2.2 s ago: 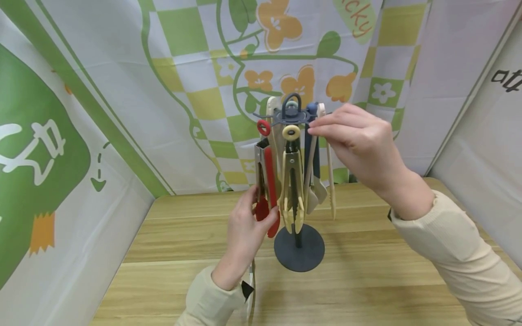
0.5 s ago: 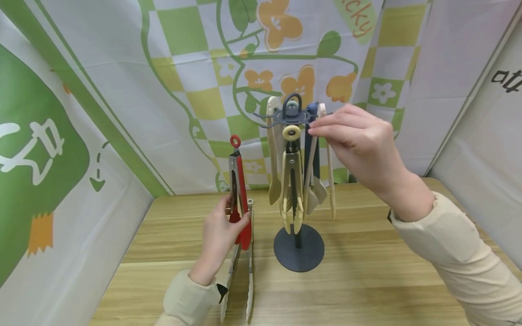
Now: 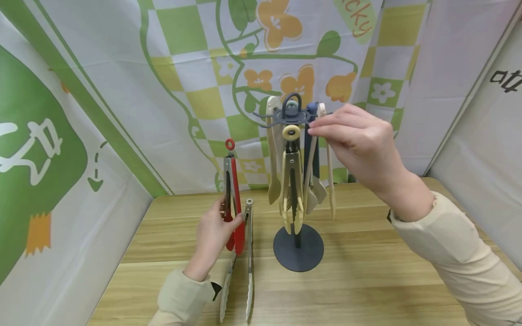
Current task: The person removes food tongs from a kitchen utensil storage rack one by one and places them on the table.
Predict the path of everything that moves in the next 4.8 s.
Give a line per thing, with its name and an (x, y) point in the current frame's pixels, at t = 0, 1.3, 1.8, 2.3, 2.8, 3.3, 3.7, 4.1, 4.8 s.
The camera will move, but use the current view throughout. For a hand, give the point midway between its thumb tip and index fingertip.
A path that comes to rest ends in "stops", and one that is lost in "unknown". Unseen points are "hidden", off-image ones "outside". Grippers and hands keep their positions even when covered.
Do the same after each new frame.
red-tipped metal tongs: (232, 198) (218, 212) (217, 217) (216, 222) (216, 227) (217, 231) (219, 233) (219, 235) (219, 239)
left hand: (228, 205) (216, 218) (212, 225) (212, 228) (213, 232) (214, 235) (215, 237) stops

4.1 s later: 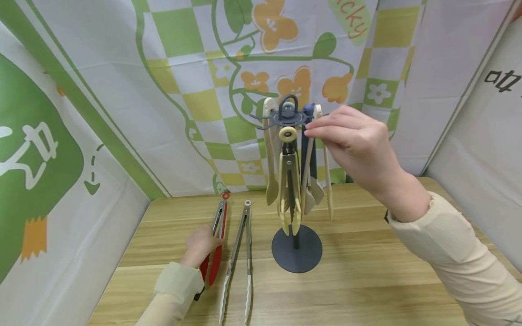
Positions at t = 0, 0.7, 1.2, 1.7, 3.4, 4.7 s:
left hand: (213, 240) (213, 242) (213, 244) (214, 243) (228, 217) (262, 209)

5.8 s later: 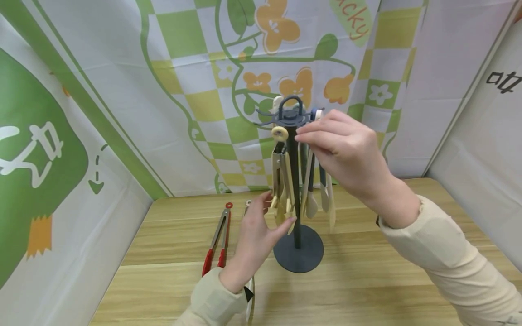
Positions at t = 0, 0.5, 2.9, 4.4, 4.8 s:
yellow-tipped metal tongs: (282, 180) (280, 179) (277, 178) (253, 186) (254, 190)
left hand: (276, 204) (277, 200) (278, 208) (260, 216) (258, 219)

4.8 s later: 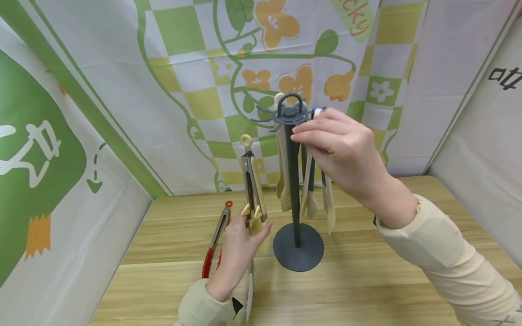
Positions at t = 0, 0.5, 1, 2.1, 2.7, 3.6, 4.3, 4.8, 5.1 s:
yellow-tipped metal tongs: (254, 188) (256, 196) (255, 206) (250, 215) (245, 221) (233, 227) (220, 228) (213, 228) (207, 229)
left hand: (258, 218) (257, 223) (254, 227) (247, 232) (243, 236) (230, 242) (218, 243) (211, 242) (206, 242)

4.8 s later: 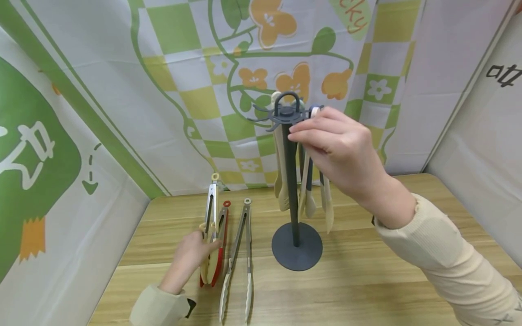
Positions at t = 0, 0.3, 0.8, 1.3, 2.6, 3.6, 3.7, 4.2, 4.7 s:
yellow-tipped metal tongs: (210, 228) (205, 229) (199, 231) (195, 233) (195, 239) (197, 243) stops
left hand: (209, 243) (204, 242) (196, 241) (192, 244) (192, 249) stops

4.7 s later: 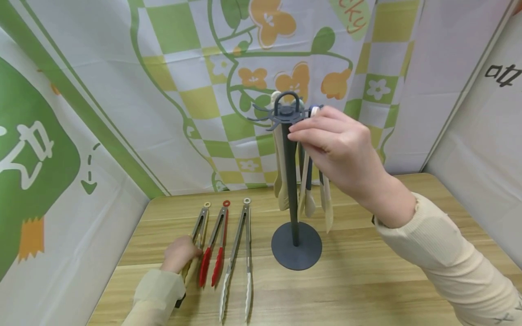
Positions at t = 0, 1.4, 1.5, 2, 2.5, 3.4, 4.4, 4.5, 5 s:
left hand: (192, 251) (194, 226) (196, 221) (211, 198) (230, 176) (261, 134) (270, 132) stops

